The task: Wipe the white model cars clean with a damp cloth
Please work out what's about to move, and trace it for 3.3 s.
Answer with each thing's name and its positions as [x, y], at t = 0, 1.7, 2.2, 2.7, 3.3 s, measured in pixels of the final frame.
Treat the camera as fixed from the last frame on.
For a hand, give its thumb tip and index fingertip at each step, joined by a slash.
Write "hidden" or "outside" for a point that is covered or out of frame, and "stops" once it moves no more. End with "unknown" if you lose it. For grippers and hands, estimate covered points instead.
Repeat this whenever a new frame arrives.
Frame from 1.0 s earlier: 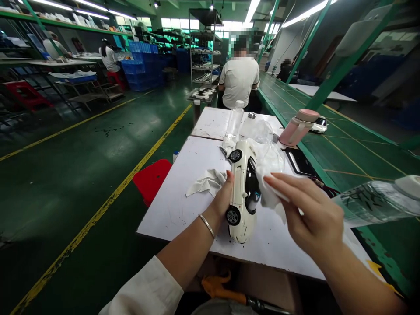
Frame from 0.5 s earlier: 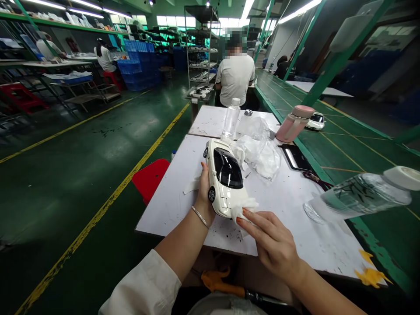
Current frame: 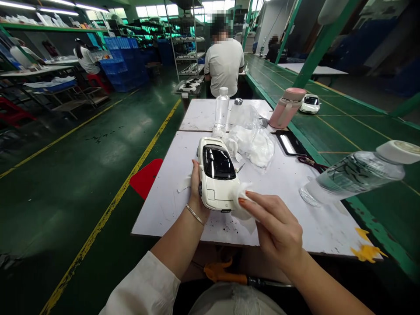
white wiping cloth: [244, 207] [273, 186] stops

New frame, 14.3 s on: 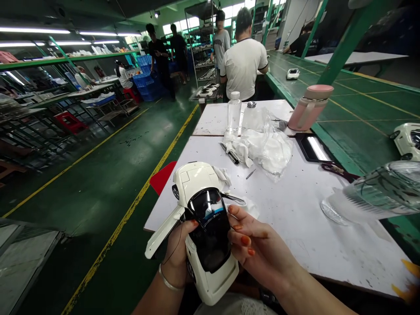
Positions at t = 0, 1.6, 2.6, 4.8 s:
white model car: [205, 229] hidden [200, 239] hidden
white wiping cloth: [245, 210] [208, 220] [241, 205] [280, 212]
right hand: [239, 234]/[234, 213] [222, 226]/[205, 215] [264, 205]/[239, 195] [280, 269]/[240, 231]

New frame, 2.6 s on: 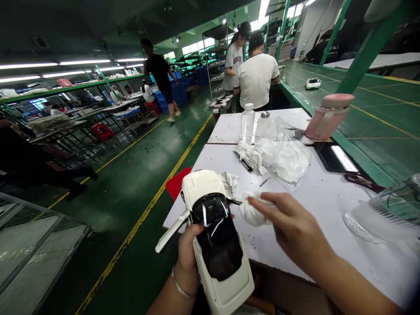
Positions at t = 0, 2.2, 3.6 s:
white model car: [215, 238] hidden [229, 247]
white wiping cloth: [255, 209] [294, 216] [294, 216]
right hand: [277, 210]/[253, 199] [293, 268]/[254, 234] [279, 297]/[266, 239]

